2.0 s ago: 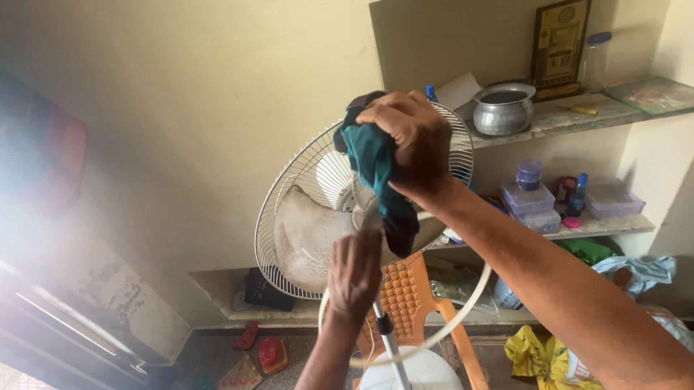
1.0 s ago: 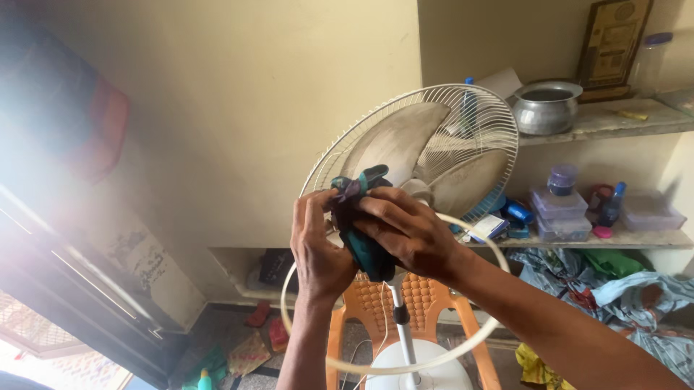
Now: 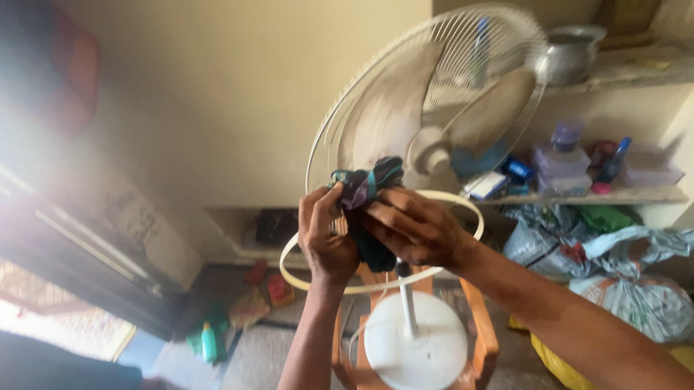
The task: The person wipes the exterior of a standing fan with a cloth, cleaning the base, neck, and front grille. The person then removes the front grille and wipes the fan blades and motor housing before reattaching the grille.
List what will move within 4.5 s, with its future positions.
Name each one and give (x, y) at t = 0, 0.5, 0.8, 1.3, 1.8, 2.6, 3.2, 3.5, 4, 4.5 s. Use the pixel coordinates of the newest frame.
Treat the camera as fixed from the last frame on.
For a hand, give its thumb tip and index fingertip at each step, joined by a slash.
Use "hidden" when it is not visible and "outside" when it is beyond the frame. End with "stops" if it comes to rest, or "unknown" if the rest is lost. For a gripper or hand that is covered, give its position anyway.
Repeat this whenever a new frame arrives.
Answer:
teal and purple cloth: (368, 208) (393, 262) (413, 271) (423, 273) (436, 268) (432, 282) (419, 249) (415, 266) (417, 254) (436, 263)
white plastic grille ring: (382, 242) (402, 302) (411, 324) (420, 320) (413, 292) (414, 275) (412, 269) (410, 278) (417, 277) (417, 281)
left hand: (347, 214)/(338, 186) (372, 262)/(367, 247) (383, 269)/(374, 259) (397, 274)/(397, 271) (393, 268)/(396, 264) (406, 267)/(401, 258) (408, 264)/(396, 252) (408, 273)/(400, 249) (395, 262)/(399, 253) (412, 271)/(399, 257)
right hand: (370, 224)/(364, 211) (398, 268)/(394, 261) (418, 275)/(414, 263) (432, 275)/(425, 266) (432, 271)/(443, 258) (441, 277)/(432, 267) (417, 259)/(431, 234) (421, 272)/(418, 253) (416, 272)/(409, 255) (435, 272)/(433, 261)

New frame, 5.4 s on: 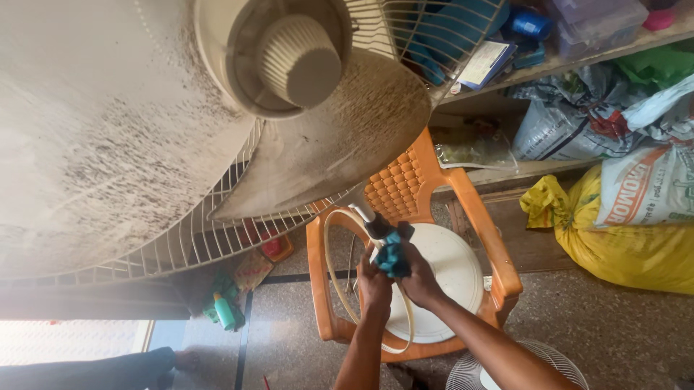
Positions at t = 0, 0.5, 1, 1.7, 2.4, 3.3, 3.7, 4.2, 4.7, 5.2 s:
teal and purple cloth: (393, 252) (400, 263) (405, 239) (413, 292) outside hidden outside outside (104, 300) (216, 243)
white plastic grille ring: (369, 282) (367, 288) (359, 288) outside stops
three-blade fan propeller: (276, 52) (276, 52) (276, 52) (276, 52) (276, 52) (260, 129) (256, 133) (248, 141) (258, 160) (248, 162)
left hand: (386, 273)/(373, 246) (391, 274)/(368, 251) (402, 269)/(381, 254) (345, 318)/(340, 297) (108, 372)/(79, 369) unknown
right hand: (399, 271)/(396, 243) (405, 276)/(398, 263) (407, 242)/(402, 227) (397, 318)/(398, 284) outside unknown

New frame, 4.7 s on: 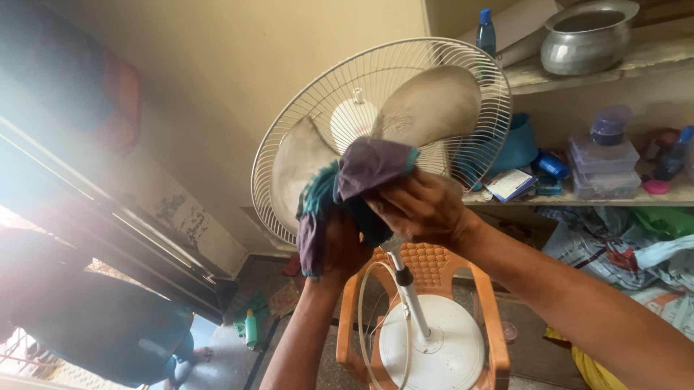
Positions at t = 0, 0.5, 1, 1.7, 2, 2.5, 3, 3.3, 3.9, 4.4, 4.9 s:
teal and purple cloth: (347, 190) (373, 187) (345, 166) (352, 178) (364, 173) (365, 174) (322, 162) (314, 174) (336, 201) (361, 221) (394, 148)
three-blade fan propeller: (372, 173) (364, 174) (355, 174) (361, 171) (361, 166) (359, 176) (359, 173) (370, 171) (378, 155) (377, 168) (371, 165)
left hand: (379, 224)/(358, 201) (385, 219)/(358, 173) (343, 192)/(318, 134) (381, 211)/(354, 165) (386, 205)/(374, 158) (386, 204)/(381, 169) (341, 178)/(287, 137) (361, 211)/(331, 176) (349, 220)/(331, 178) (372, 237)/(345, 203) (392, 177)/(354, 121)
right hand: (373, 206)/(362, 188) (397, 190)/(397, 158) (371, 181)/(362, 150) (375, 181)/(361, 163) (388, 173)/(388, 148) (401, 180)/(392, 168) (347, 177)/(339, 142) (344, 184)/(325, 162) (366, 206)/(357, 193) (425, 209)/(420, 194) (443, 131)/(450, 96)

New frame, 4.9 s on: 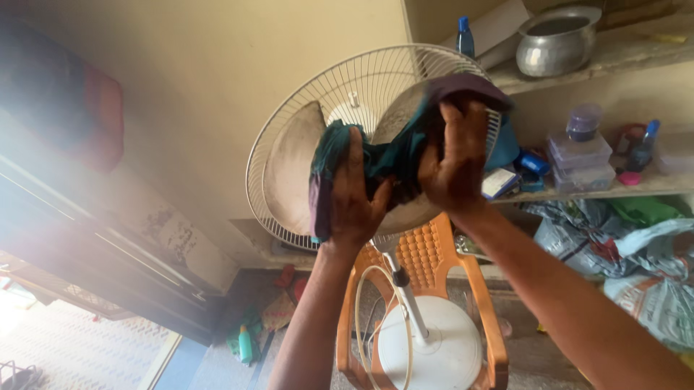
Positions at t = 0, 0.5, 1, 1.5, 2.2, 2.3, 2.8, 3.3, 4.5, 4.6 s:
teal and purple cloth: (390, 154) (388, 155) (384, 157) (382, 158) (370, 152) (374, 154) (345, 167) (352, 148) (354, 146) (370, 146)
three-blade fan propeller: (369, 171) (370, 174) (367, 176) (366, 176) (364, 180) (364, 180) (370, 180) (363, 180) (356, 177) (356, 178)
left hand: (389, 182)/(352, 130) (388, 181)/(366, 134) (389, 190)/(363, 141) (363, 188)/(338, 142) (350, 179)/(333, 145) (355, 174)/(336, 140) (343, 192)/(342, 184) (345, 185)/(340, 159) (345, 174)/(342, 148) (346, 173)/(340, 146)
right hand: (436, 137)/(441, 104) (401, 158)/(401, 125) (389, 167)/(378, 139) (382, 162)/(397, 109) (381, 151)/(373, 112) (382, 158)/(392, 102) (349, 174)/(321, 170) (362, 172)/(342, 136) (356, 144)/(346, 101) (373, 150)/(379, 100)

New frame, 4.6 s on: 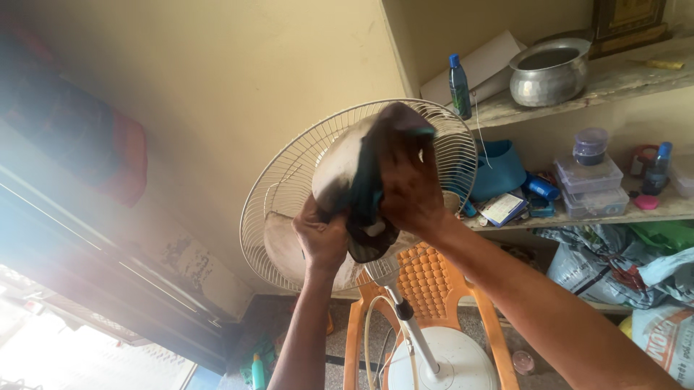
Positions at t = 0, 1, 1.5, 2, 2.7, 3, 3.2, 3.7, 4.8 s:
teal and purple cloth: (369, 179) (360, 210) (373, 192) (362, 211) (322, 201) (341, 192) (352, 184) (352, 206) (361, 235)
left hand: (346, 205)/(340, 179) (341, 212)/(337, 183) (351, 210)/(340, 186) (348, 209)/(338, 189) (324, 200)/(293, 176) (328, 206)/(288, 177) (330, 205)/(290, 181) (340, 223)/(309, 186) (339, 247)/(311, 213)
right hand: (372, 182)/(375, 135) (370, 219)/(363, 185) (378, 175)/(416, 124) (373, 207)/(370, 195) (321, 208)/(297, 206) (330, 153)/(325, 140) (356, 147)/(348, 121) (366, 223)/(360, 199) (381, 232)/(377, 207)

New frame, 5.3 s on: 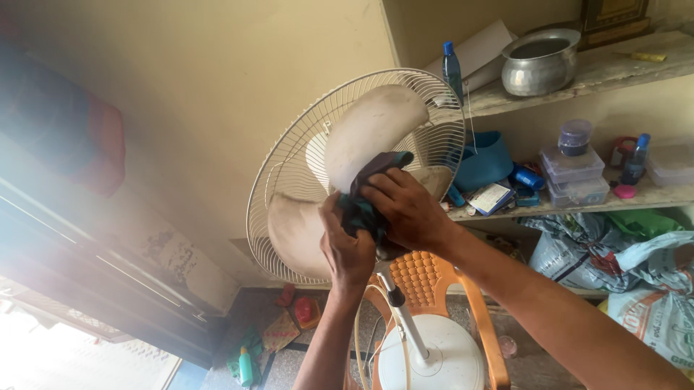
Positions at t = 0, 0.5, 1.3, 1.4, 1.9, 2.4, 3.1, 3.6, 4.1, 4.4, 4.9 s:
teal and purple cloth: (363, 206) (367, 216) (365, 213) (368, 208) (379, 209) (345, 199) (376, 219) (379, 227) (373, 201) (382, 207) (380, 220)
three-blade fan propeller: (359, 194) (358, 200) (355, 201) (355, 199) (355, 196) (351, 189) (354, 196) (360, 199) (356, 192) (362, 199) (358, 209)
left hand: (355, 230)/(335, 191) (351, 227)/(338, 186) (355, 233)/(337, 187) (354, 234)/(334, 185) (348, 219)/(324, 194) (328, 212)/(308, 172) (352, 216)/(339, 185) (351, 228)/(337, 198) (352, 214)/(340, 180) (349, 200)/(336, 178) (353, 206)/(348, 181)
right hand: (374, 214)/(363, 188) (371, 213)/(370, 194) (376, 219)/(372, 191) (372, 228)/(364, 204) (391, 186)/(385, 194) (352, 222)/(344, 185) (372, 208)/(365, 192) (376, 217)/(367, 203) (386, 190)/(370, 176) (382, 193)/(374, 177) (378, 198)/(382, 184)

